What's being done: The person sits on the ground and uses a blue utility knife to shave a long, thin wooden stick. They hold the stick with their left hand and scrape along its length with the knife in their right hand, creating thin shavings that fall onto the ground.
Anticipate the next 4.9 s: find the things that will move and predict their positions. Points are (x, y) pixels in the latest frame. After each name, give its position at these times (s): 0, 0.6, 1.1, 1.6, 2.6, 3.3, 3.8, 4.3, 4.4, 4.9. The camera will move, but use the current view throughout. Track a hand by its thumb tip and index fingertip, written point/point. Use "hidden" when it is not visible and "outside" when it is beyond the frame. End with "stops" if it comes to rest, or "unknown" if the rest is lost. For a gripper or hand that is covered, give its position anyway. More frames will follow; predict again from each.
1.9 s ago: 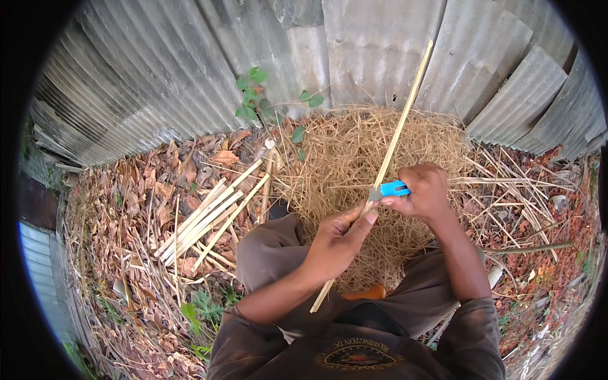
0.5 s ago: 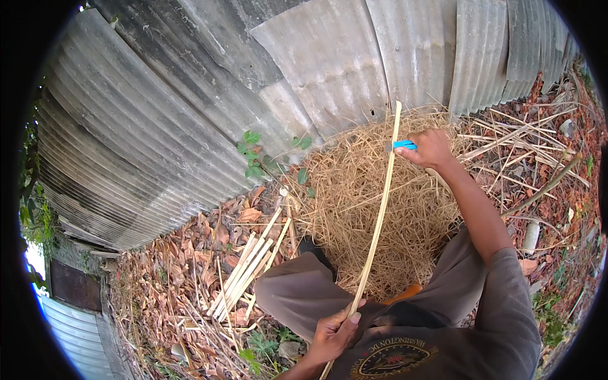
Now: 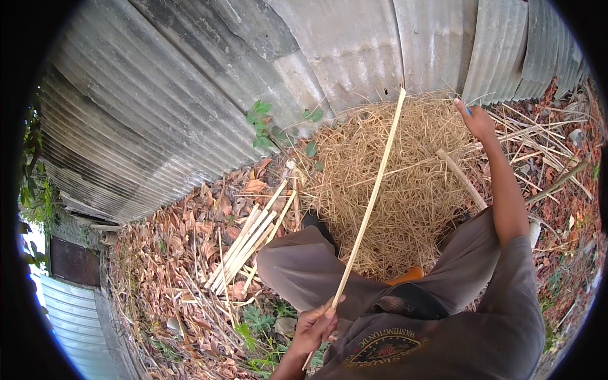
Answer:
long thin wooden stick: (366, 220) (384, 139) (373, 143) (385, 158) (366, 185) (371, 172) (373, 186) (391, 208) (399, 211) (364, 197)
blue utility knife: (467, 110) (396, 157) (390, 154) (408, 118) (410, 151) (390, 172) (391, 172) (420, 123) (434, 109) (398, 193)
left hand: (332, 312)/(341, 297) (385, 178)/(381, 162) (378, 180)/(376, 163) (381, 206)/(382, 192) (359, 243)/(365, 224) (375, 227)/(371, 214) (375, 243)/(371, 222) (376, 287)/(377, 273) (373, 299)/(374, 283) (358, 257)/(369, 240)
right hand: (457, 101)/(469, 121) (386, 172)/(414, 160) (379, 170)/(406, 156) (393, 131)/(418, 133) (397, 159)/(421, 161) (379, 191)/(408, 177) (381, 188)/(408, 171) (409, 124)/(432, 137) (422, 108)/(443, 124) (387, 212)/(414, 195)

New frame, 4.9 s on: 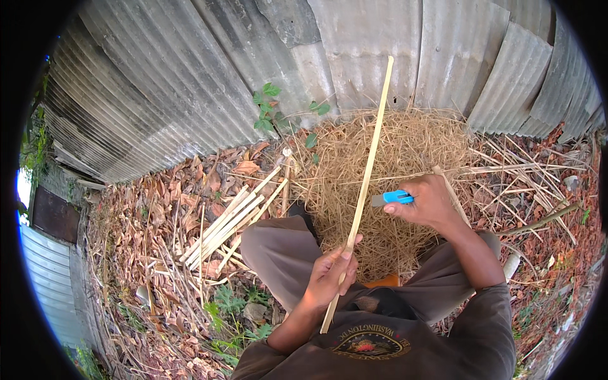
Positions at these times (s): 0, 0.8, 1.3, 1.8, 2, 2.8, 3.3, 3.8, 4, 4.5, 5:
long thin wooden stick: (363, 195) (377, 197) (375, 198) (387, 215) (388, 222) (398, 189) (379, 169) (384, 176) (382, 178) (381, 182) (398, 209)
blue utility knife: (396, 198) (399, 188) (395, 184) (427, 141) (436, 133) (430, 147) (402, 183) (393, 205) (392, 202) (393, 191) (428, 140)
left hand: (346, 252)/(359, 237) (365, 259)/(367, 239) (362, 267)/(364, 246) (356, 297)/(360, 279) (353, 306)/(357, 287) (368, 256)/(383, 253) (356, 224)/(368, 240) (361, 232)/(367, 250) (360, 232)/(365, 251) (360, 233)/(365, 252) (363, 273)/(365, 294)
right hand: (382, 213)/(411, 203) (386, 202)/(415, 189) (384, 193)/(411, 183) (412, 147)/(434, 157) (426, 133)/(444, 145) (408, 147)/(406, 158) (391, 196)/(409, 186) (382, 217)/(406, 205) (380, 219)/(407, 203) (384, 202)/(412, 187) (414, 143)/(436, 151)

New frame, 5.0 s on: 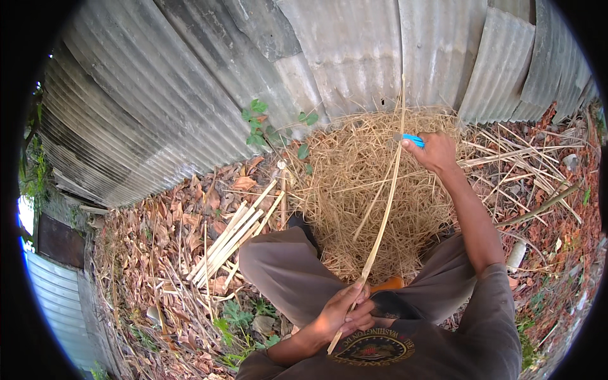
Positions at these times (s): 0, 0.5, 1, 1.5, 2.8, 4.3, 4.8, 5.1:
long thin wooden stick: (387, 215) (381, 237) (338, 250) (344, 173) (387, 205) (372, 211) (391, 236) (390, 255)
blue utility knife: (413, 141) (435, 127) (414, 155) (381, 194) (411, 146) (394, 176) (442, 128) (462, 123)
left hand: (357, 281)/(361, 301) (321, 320)/(321, 337) (295, 334)/(299, 351) (340, 244)/(350, 258) (369, 279)/(371, 295) (348, 282)/(354, 300) (337, 322)/(339, 338) (318, 339)/(318, 354)
right hand: (399, 146)/(424, 150) (426, 126)/(444, 132) (481, 113)/(485, 134) (373, 207)/(391, 201) (394, 158)/(418, 162) (380, 184)/(402, 183) (433, 125)/(446, 134) (451, 116)/(462, 127)

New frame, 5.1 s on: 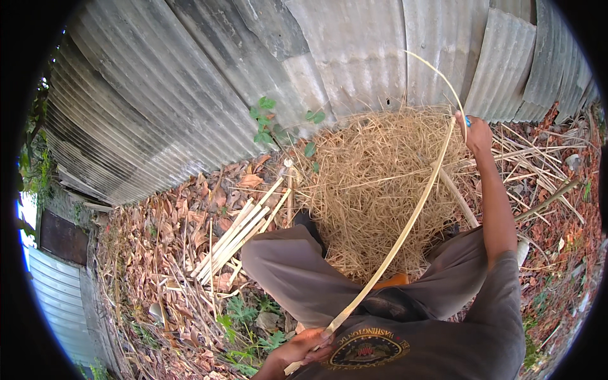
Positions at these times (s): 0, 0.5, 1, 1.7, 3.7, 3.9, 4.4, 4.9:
long thin wooden stick: (397, 247) (345, 199) (377, 186) (382, 198) (379, 175) (376, 173) (373, 196) (399, 219)
blue utility knife: (466, 121) (413, 159) (392, 189) (402, 165) (406, 169) (390, 203) (391, 188) (429, 136)
left hand: (325, 331)/(324, 347) (335, 268)/(339, 282) (367, 250)/(370, 268) (368, 269)/(370, 284) (368, 235)/(377, 232) (371, 234)/(379, 225) (369, 253)/(375, 245) (377, 290)/(383, 280)
right hand: (456, 113)/(466, 124) (400, 165)/(425, 172) (378, 206)/(405, 191) (389, 177)/(413, 171) (392, 183)/(415, 178) (379, 222)/(405, 204) (381, 197)/(410, 189) (416, 137)/(437, 149)

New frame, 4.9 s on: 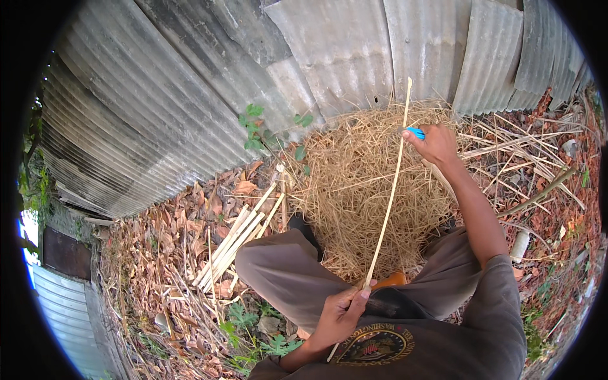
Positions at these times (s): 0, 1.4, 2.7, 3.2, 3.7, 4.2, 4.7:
long thin wooden stick: (386, 220) (366, 205) (357, 212) (353, 211) (370, 211) (370, 228) (372, 251)
blue utility knife: (415, 133) (386, 180) (378, 194) (365, 228) (391, 164) (409, 151) (445, 116)
left hand: (366, 292)/(373, 282) (351, 268)/(365, 265) (350, 272)/(354, 265) (350, 270)/(349, 260) (359, 266)/(355, 253) (341, 306)/(343, 296) (324, 337)/(328, 325)
right hand: (401, 135)/(425, 146) (370, 199)/(401, 183) (368, 204)/(398, 199) (356, 240)/(386, 221) (373, 185)/(402, 182) (398, 151)/(420, 153) (440, 117)/(457, 125)

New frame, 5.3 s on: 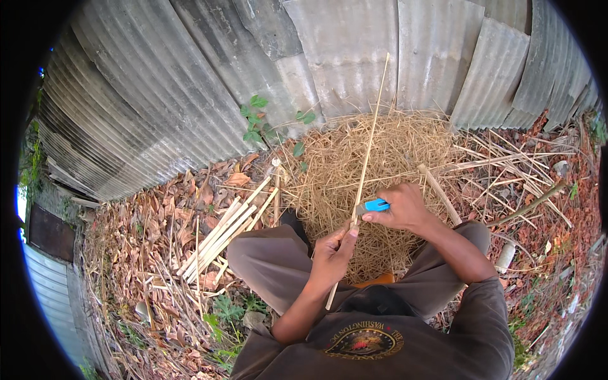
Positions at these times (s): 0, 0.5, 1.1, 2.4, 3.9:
long thin wooden stick: (362, 182) (362, 185) (360, 193) (378, 243) (362, 176)
blue utility knife: (376, 205) (369, 204) (372, 195) (444, 132) (375, 189)
left hand: (353, 231)/(359, 223) (356, 243)/(356, 236) (356, 244)/(359, 235) (330, 324)/(332, 319) (346, 218)/(359, 236)
right hand: (365, 216)/(388, 206) (359, 209)/(386, 197) (362, 205)/(389, 192) (433, 130)/(450, 137) (362, 208)/(390, 194)

